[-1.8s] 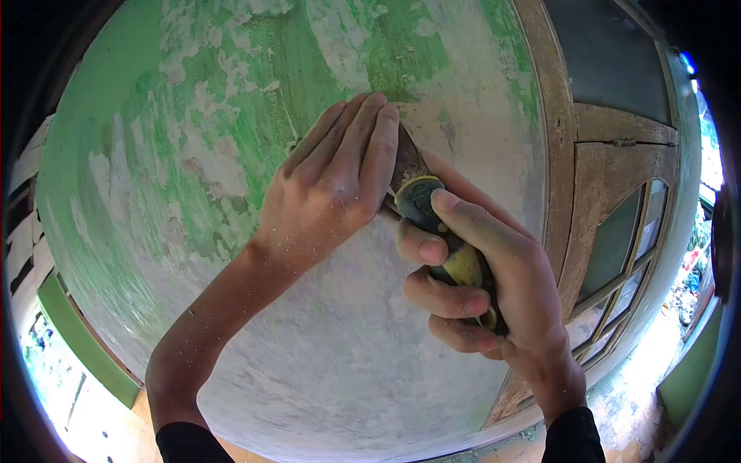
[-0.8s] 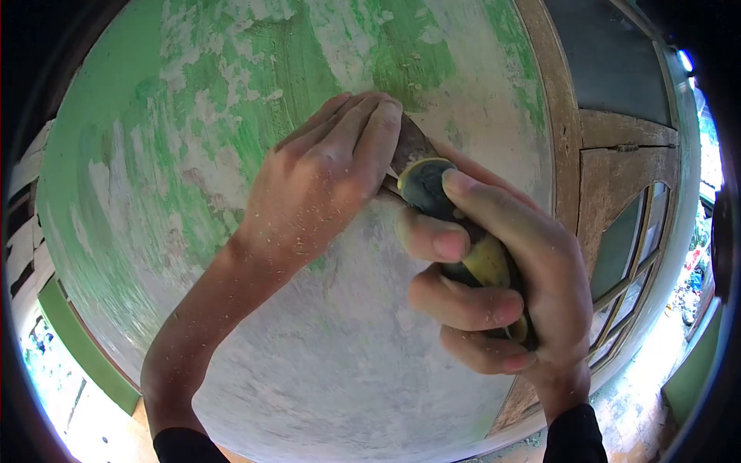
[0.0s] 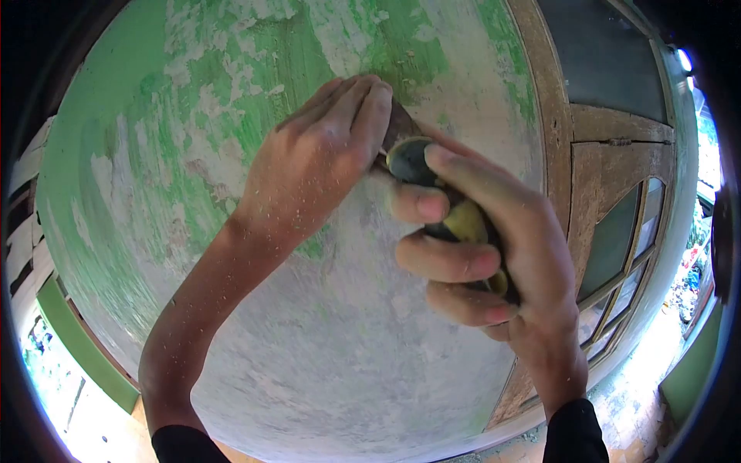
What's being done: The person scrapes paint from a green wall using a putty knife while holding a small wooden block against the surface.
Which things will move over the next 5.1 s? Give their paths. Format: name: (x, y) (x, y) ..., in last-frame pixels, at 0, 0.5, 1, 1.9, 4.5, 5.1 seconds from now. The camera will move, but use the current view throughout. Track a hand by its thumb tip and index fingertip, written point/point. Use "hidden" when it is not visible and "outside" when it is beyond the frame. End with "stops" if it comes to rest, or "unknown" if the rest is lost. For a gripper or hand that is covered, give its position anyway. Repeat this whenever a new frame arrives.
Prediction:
putty knife with black and yellow handle: (415, 164) (416, 162) (409, 154) (421, 188) hidden (490, 411)
small brown wooden block: (380, 166) (382, 165) hidden hidden hidden (347, 431)
left hand: (356, 133)/(385, 79) (359, 130)/(376, 89) (352, 126)/(369, 85) (356, 120)/(372, 82) unknown

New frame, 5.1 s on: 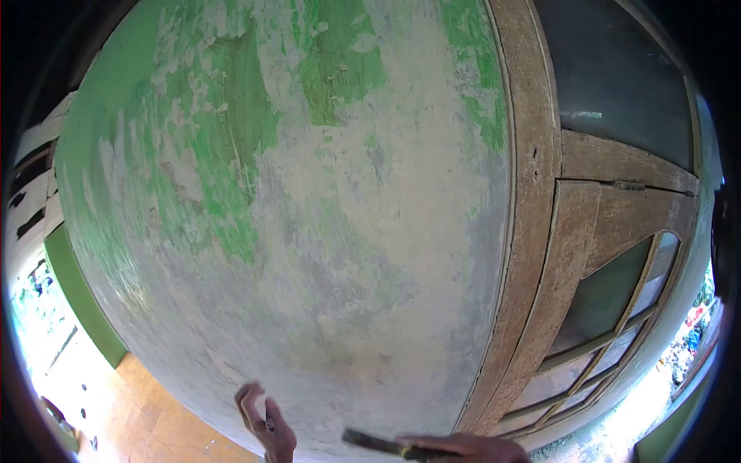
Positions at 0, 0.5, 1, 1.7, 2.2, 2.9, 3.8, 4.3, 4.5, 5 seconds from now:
putty knife with black and yellow handle: (405, 450) (447, 200) (442, 184) (434, 192) (435, 184) (433, 150) (433, 154) (432, 142) (432, 150) (436, 140)
small brown wooden block: (270, 424) (405, 244) (397, 217) (396, 221) (398, 213) (397, 189) (404, 191) (404, 183) (405, 189) (408, 178)
left hand: (269, 399)/(261, 389) (414, 201)/(441, 123) (432, 178)/(445, 86) (420, 165)/(435, 82) (418, 159)/(440, 81) (397, 131)/(425, 71) (414, 139)/(431, 55) (419, 131)/(433, 47) (416, 134)/(434, 54) (402, 114)/(420, 54)
right hand: (434, 454)/(414, 432) (455, 228)/(452, 143) (437, 208)/(445, 123) (401, 202)/(424, 116) (409, 214)/(433, 128) (400, 176)/(407, 108) (399, 165)/(420, 98) (396, 165)/(412, 98) (392, 170)/(414, 99) (393, 159)/(413, 84)

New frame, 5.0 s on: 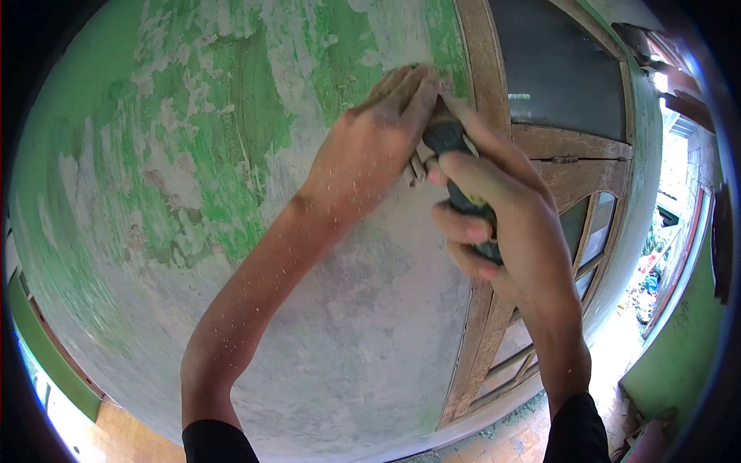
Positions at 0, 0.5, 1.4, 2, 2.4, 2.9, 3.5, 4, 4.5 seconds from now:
putty knife with black and yellow handle: (447, 141) (445, 139) (455, 253) (427, 142) (423, 150) (423, 150) (419, 110) (422, 142) (417, 150)
small brown wooden block: (415, 169) (413, 167) (377, 325) (300, 261) (324, 212) (323, 213) (323, 213) (324, 216) (321, 222)
left hand: (407, 119)/(427, 75) (412, 128)/(436, 69) (370, 266)/(402, 221) (276, 216)/(301, 175) (306, 172)/(318, 132) (307, 173)/(317, 133) (307, 174)/(316, 133) (305, 177)/(314, 135) (302, 183)/(311, 142)
right hand: (451, 156)/(433, 101) (450, 153)/(432, 101) (445, 263)/(435, 222) (426, 146)/(396, 90) (436, 167)/(407, 108) (419, 179)/(413, 140) (428, 129)/(396, 72) (420, 161)/(404, 119) (425, 161)/(385, 96)

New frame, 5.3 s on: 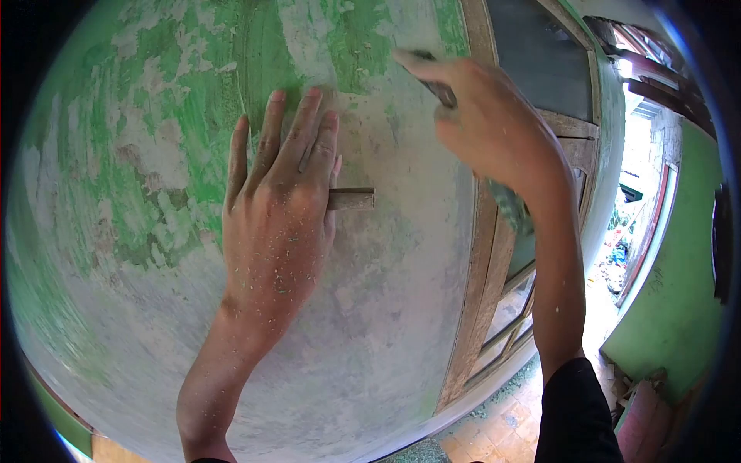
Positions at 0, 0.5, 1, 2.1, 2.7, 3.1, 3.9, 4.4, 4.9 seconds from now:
putty knife with black and yellow handle: (446, 96) (442, 87) (443, 92) hidden hidden hidden (428, 363) (408, 204) (404, 199)
small brown wooden block: (345, 199) (368, 193) (363, 198) (393, 198) (388, 400) (386, 436) (395, 374) (339, 133) (323, 121)
left hand: (316, 162)/(328, 114) (336, 164)/(348, 116) (330, 172)/(344, 119) (368, 178)/(368, 129) unknown
right hand: (452, 113)/(409, 60) (452, 103)/(404, 51) (457, 113)/(408, 62) (433, 71)/(399, 13) unknown

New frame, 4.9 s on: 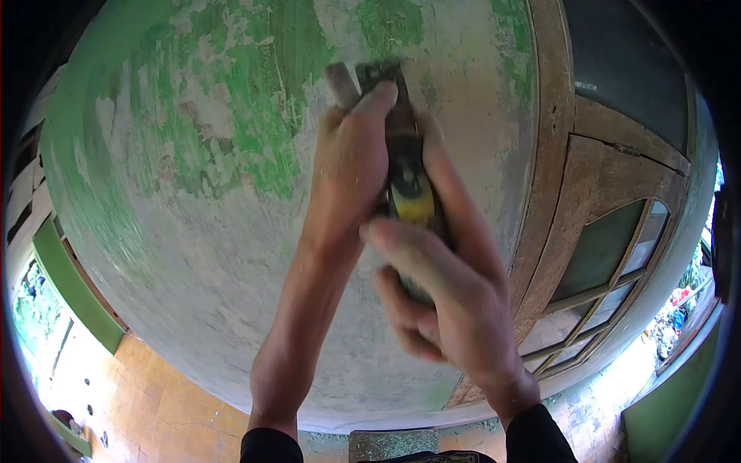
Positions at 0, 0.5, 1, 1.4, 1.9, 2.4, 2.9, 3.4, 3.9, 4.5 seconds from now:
putty knife with black and yellow handle: (408, 174) (413, 174) (411, 177) (411, 173) (406, 162) (398, 166) (408, 162) (414, 173) (414, 169) (431, 152)
small brown wooden block: (344, 89) (344, 88) (343, 89) (342, 87) (329, 76) (327, 78) (337, 74) (348, 83) (351, 75) (366, 60)
left hand: (384, 88)/(409, 120) (385, 91)/(411, 105) (379, 92)/(402, 122) (374, 87)/(401, 110) (367, 81)/(391, 104) (362, 84)/(389, 104) (373, 81)/(399, 105) (382, 91)/(407, 114) (381, 84)/(407, 97) (401, 79)/(425, 90)
right hand: (393, 238)/(416, 135) (410, 237)/(415, 143) (406, 244)/(415, 143) (409, 229)/(412, 135) (402, 211)/(403, 124) (390, 227)/(397, 136) (401, 212)/(404, 127) (408, 221)/(413, 135) (401, 218)/(412, 132) (413, 206)/(424, 120)

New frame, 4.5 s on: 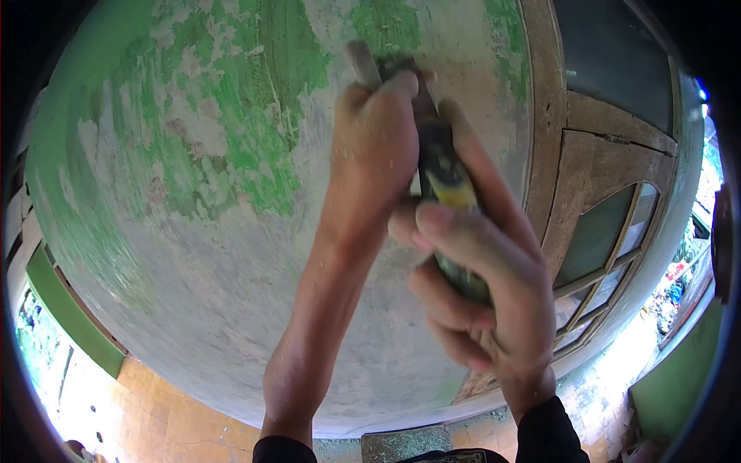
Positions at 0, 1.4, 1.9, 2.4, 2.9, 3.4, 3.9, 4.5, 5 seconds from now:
putty knife with black and yellow handle: (440, 162) (429, 192) (443, 197) (439, 188) (441, 170) (440, 155) (440, 150) (444, 140) (444, 136)
small brown wooden block: (365, 67) (366, 101) (381, 105) (376, 97) (379, 80) (373, 66) (373, 57) (378, 50) (374, 47)
left hand: (403, 86)/(425, 96) (404, 95)/(431, 106) (421, 96)/(447, 107) (421, 95)/(446, 107) (420, 95)/(449, 107) (418, 80)/(446, 97) (415, 72)/(443, 88) (423, 69)/(450, 87) (417, 59)/(442, 77)
right hand: (440, 225)/(431, 129) (411, 256)/(434, 149) (429, 257)/(449, 151) (421, 256)/(450, 147) (422, 254)/(454, 143) (419, 236)/(447, 128) (417, 225)/(443, 119) (419, 221)/(438, 114) (423, 201)/(439, 106)

